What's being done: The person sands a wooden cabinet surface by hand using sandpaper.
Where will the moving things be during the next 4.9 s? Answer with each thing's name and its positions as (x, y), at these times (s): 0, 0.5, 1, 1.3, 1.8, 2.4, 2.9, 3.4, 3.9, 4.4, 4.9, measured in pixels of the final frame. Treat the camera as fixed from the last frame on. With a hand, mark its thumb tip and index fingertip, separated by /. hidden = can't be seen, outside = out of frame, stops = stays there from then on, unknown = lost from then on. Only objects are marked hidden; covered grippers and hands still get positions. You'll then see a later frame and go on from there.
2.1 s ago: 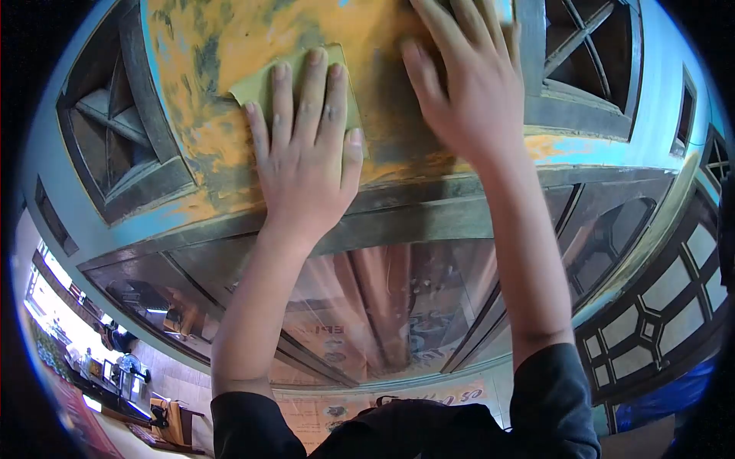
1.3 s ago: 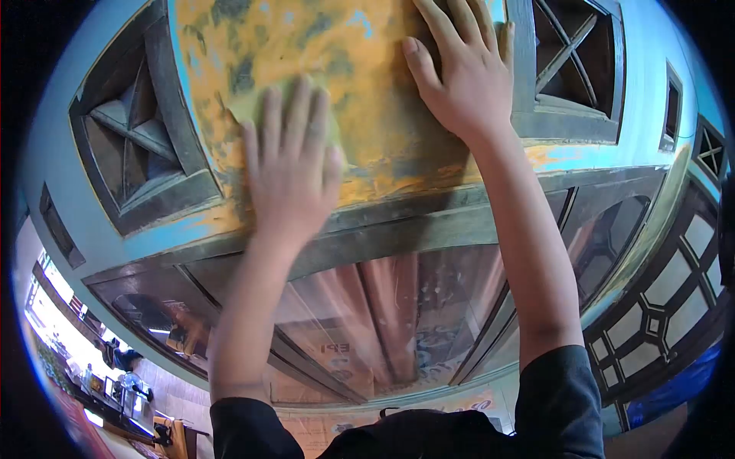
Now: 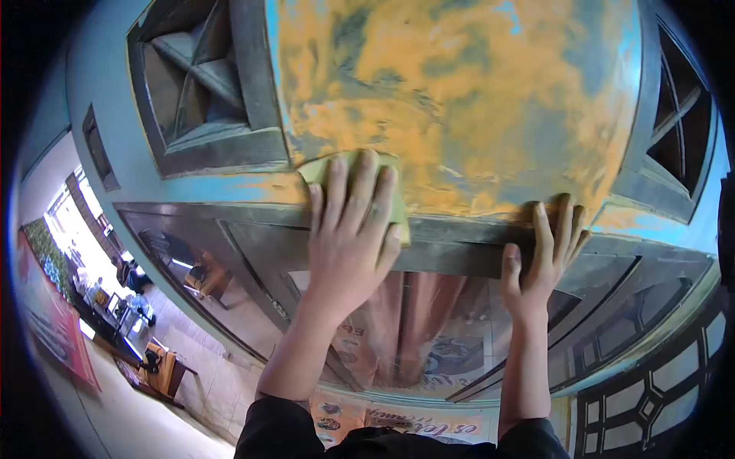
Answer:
yellow-green sandpaper sheet: (356, 197) (278, 209) (241, 194) (243, 197) (244, 198) (243, 192) (253, 205) (286, 81) (321, 150) (308, 102) (453, 138)
left hand: (391, 230)/(383, 171) (304, 236)/(292, 187) (277, 218)/(258, 172) (269, 222)/(264, 181) (274, 220)/(267, 180) (274, 222)/(256, 173) (285, 229)/(271, 185) (337, 113)/(319, 41) (361, 179)/(360, 114) (375, 135)/(360, 65) (491, 205)/(505, 125)
right hand: (510, 242)/(535, 203) (463, 224)/(498, 173) (331, 140)/(342, 88) (339, 147)/(350, 91) (335, 147)/(351, 90) (340, 155)/(350, 98) (459, 98)/(466, 38) (477, 128)/(484, 63) (501, 142)/(506, 80) (507, 158)/(513, 94) (523, 167)/(536, 108)

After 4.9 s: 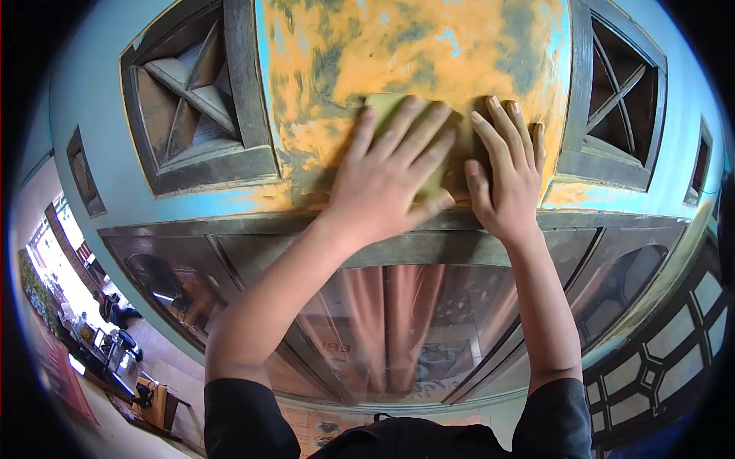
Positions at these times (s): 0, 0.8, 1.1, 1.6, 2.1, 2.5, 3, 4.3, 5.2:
yellow-green sandpaper sheet: (409, 143) (437, 162) (428, 144) (402, 139) (485, 35) (487, 24) (479, 10) (487, 13) (473, 33)
left hand: (445, 194)/(450, 128) (427, 214)/(416, 218) (358, 141)/(381, 138) (338, 106)/(371, 78) (359, 78)/(369, 20) (372, 30)/outside (365, 51)/(374, 1) (354, 46)/(366, 1) (357, 70)/(359, 20)
right hand: (469, 160)/(473, 112) (435, 213)/(423, 189) (436, 189)/(414, 167) (398, 179)/(368, 158) (441, 69)/(436, 16) (456, 36)/outside (450, 14)/outside (457, 23)/outside (444, 41)/outside

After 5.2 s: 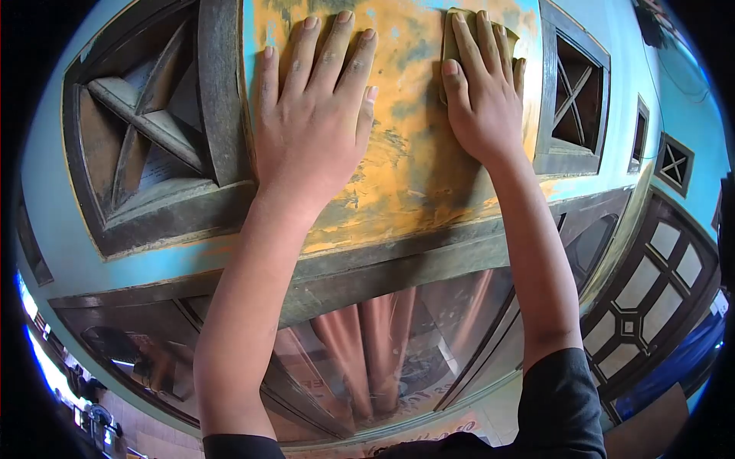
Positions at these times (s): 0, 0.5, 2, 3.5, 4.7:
yellow-green sandpaper sheet: (478, 55) (476, 86) (457, 176) (444, 144) (503, 70)
left hand: (365, 88)/(373, 31) (369, 116)/(372, 59) (380, 185)/(379, 130) (370, 210)/(352, 155) (385, 77)/(401, 23)
right hand: (449, 62)/(455, 17) (445, 102)/(453, 51) (414, 202)/(427, 149) (400, 185)/(412, 124) (474, 84)/(479, 41)

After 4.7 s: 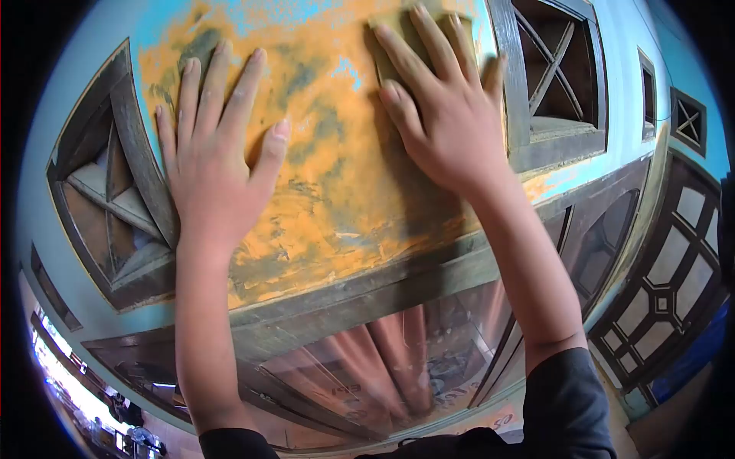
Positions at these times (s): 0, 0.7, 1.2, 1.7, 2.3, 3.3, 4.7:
yellow-green sandpaper sheet: (420, 57) (372, 41) outside outside outside (326, 11) outside
left hand: (272, 122)/(266, 57) (248, 71)/(235, 14) (238, 67)/(216, 10) (228, 73)/(209, 12) (368, 14)/outside (346, 52)/(366, 25) outside
right hand: (385, 89)/(377, 32) (346, 85)/(330, 26) outside outside (374, 23)/(353, 12) outside outside

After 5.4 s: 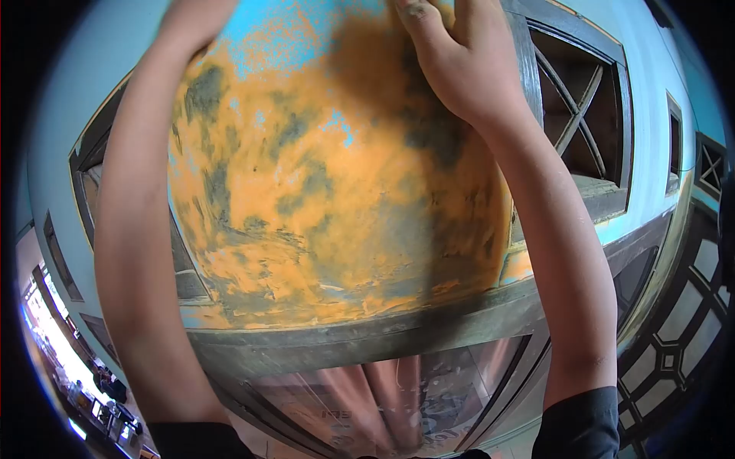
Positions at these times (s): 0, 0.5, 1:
yellow-green sandpaper sheet: (287, 55) (248, 70) hidden
left hand: outside (282, 72)/(285, 18) (301, 40)/outside

